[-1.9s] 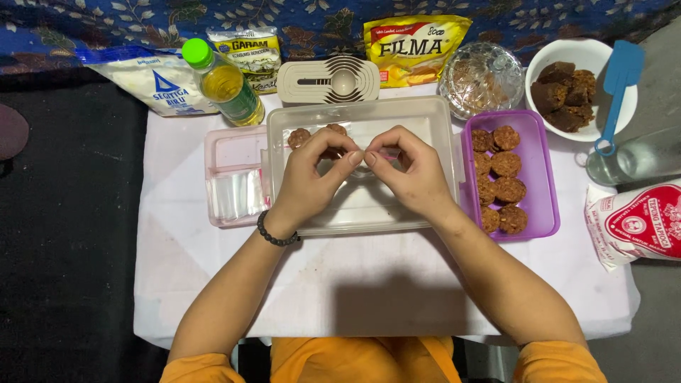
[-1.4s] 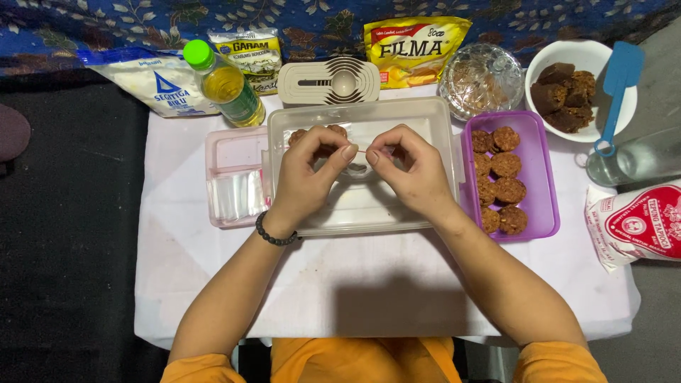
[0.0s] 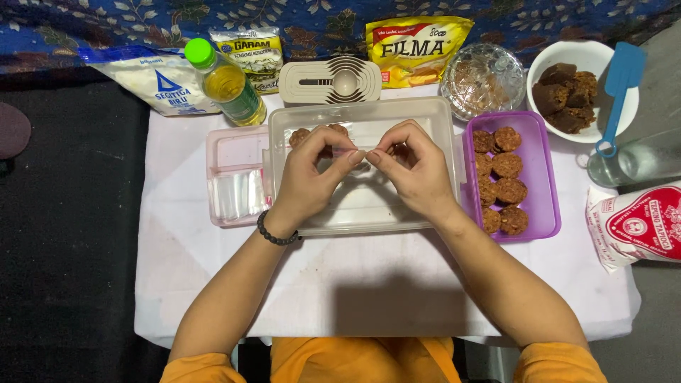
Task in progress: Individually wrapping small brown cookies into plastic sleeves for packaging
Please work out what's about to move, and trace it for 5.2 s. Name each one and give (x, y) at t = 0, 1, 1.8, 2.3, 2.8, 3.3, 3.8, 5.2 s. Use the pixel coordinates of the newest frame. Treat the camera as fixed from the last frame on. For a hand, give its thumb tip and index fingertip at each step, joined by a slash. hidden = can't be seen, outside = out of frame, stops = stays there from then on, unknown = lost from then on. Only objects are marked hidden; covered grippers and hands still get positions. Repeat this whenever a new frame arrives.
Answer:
small clear zip sleeve with a brown cookie: (363, 165) (360, 164) (367, 178) (367, 190) (369, 190) (369, 185) (365, 190) (366, 181)
left hand: (363, 154)/(356, 148) (362, 153)/(341, 154) (358, 176)/(352, 171) (362, 191)/(346, 194) (359, 185)/(352, 181) (358, 189)/(357, 178) (356, 186)/(345, 183) (359, 180)/(355, 175)
right hand: (371, 153)/(380, 148) (367, 159)/(362, 146) (374, 176)/(369, 166) (377, 195)/(388, 186) (378, 188)/(380, 180) (378, 187)/(383, 180) (379, 188)/(386, 183) (379, 181)/(380, 172)

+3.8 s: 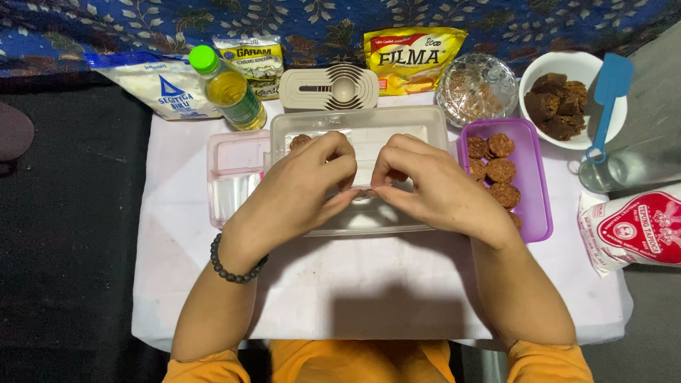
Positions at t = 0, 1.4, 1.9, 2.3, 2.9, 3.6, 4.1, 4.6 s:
left hand: (354, 189)/(344, 185) (357, 183)/(354, 178) (340, 180)/(358, 178) (350, 183)/(355, 179) (347, 187)/(348, 183) (350, 184)/(351, 174) (352, 181)/(347, 178) (353, 188)/(354, 171)

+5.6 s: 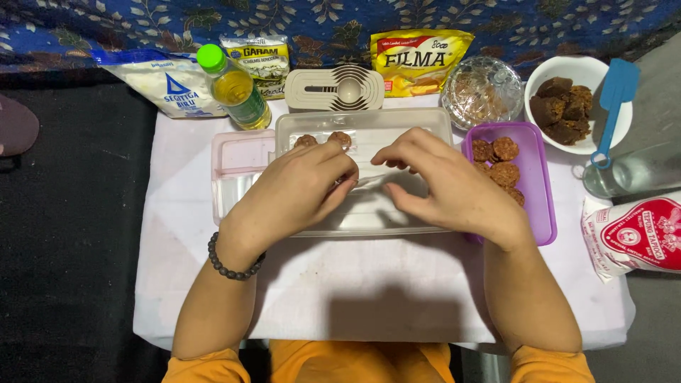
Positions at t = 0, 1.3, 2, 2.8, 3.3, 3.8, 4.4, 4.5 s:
left hand: (351, 182)/(348, 177) (361, 187)/(362, 179) (358, 184)/(358, 180) (344, 179)/(346, 176) (365, 183)/(363, 175) (346, 183)/(346, 177) (351, 183)/(349, 177) (345, 182)/(343, 175)
right hand: (388, 187)/(381, 165) (377, 186)/(385, 182) (388, 190)/(384, 170) (388, 182)/(394, 179) (381, 186)/(383, 178) (401, 176)/(401, 166) (378, 185)/(382, 185) (380, 183)/(386, 183)

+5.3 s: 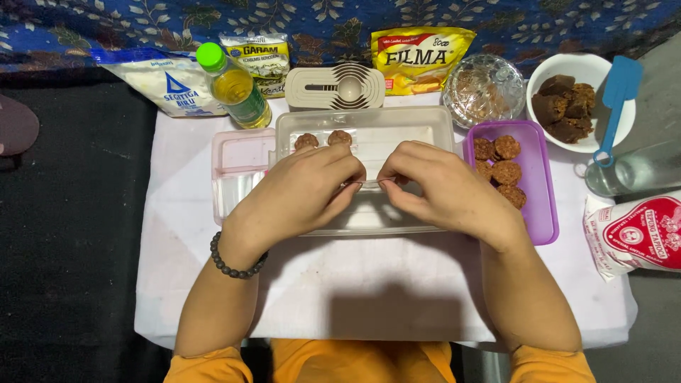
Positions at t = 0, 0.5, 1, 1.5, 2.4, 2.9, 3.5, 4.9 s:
left hand: (356, 185)/(356, 180) (354, 182)/(357, 172) (353, 186)/(352, 181) (354, 187)/(354, 180) (361, 183)/(364, 174) (335, 174)/(346, 155) (359, 183)/(357, 182) (355, 180)/(351, 177)

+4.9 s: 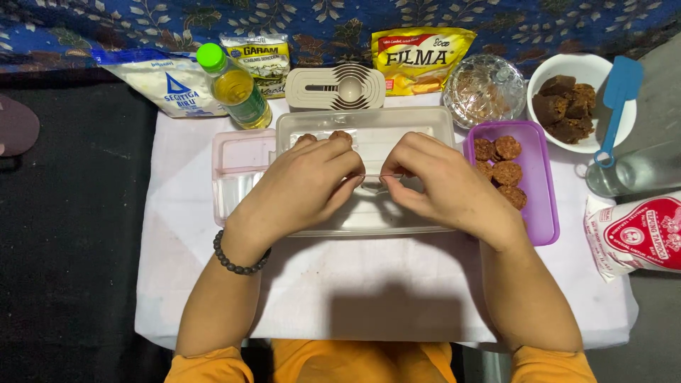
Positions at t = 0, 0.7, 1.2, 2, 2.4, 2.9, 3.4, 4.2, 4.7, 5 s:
small clear zip sleeve with a brown cookie: (371, 182) (375, 182) (360, 176) (367, 183) (374, 183) (375, 186) (374, 181) (372, 177) (373, 168) (363, 163)
left hand: (355, 181)/(352, 177) (364, 183)/(365, 178) (347, 182)/(349, 177) (341, 171)/(342, 167) (363, 181)/(365, 173) (362, 182)/(360, 181) (362, 179)/(362, 176) (353, 184)/(368, 161) (359, 163)/(355, 160) (349, 152)/(345, 152)
right hand: (383, 181)/(393, 178) (379, 180)/(388, 179) (398, 173)/(391, 160) (388, 179)/(390, 174) (384, 180)/(389, 175) (383, 183)/(389, 179) (390, 184)/(380, 162) (390, 174)/(392, 174) (382, 177)/(387, 170) (383, 173)/(387, 166)

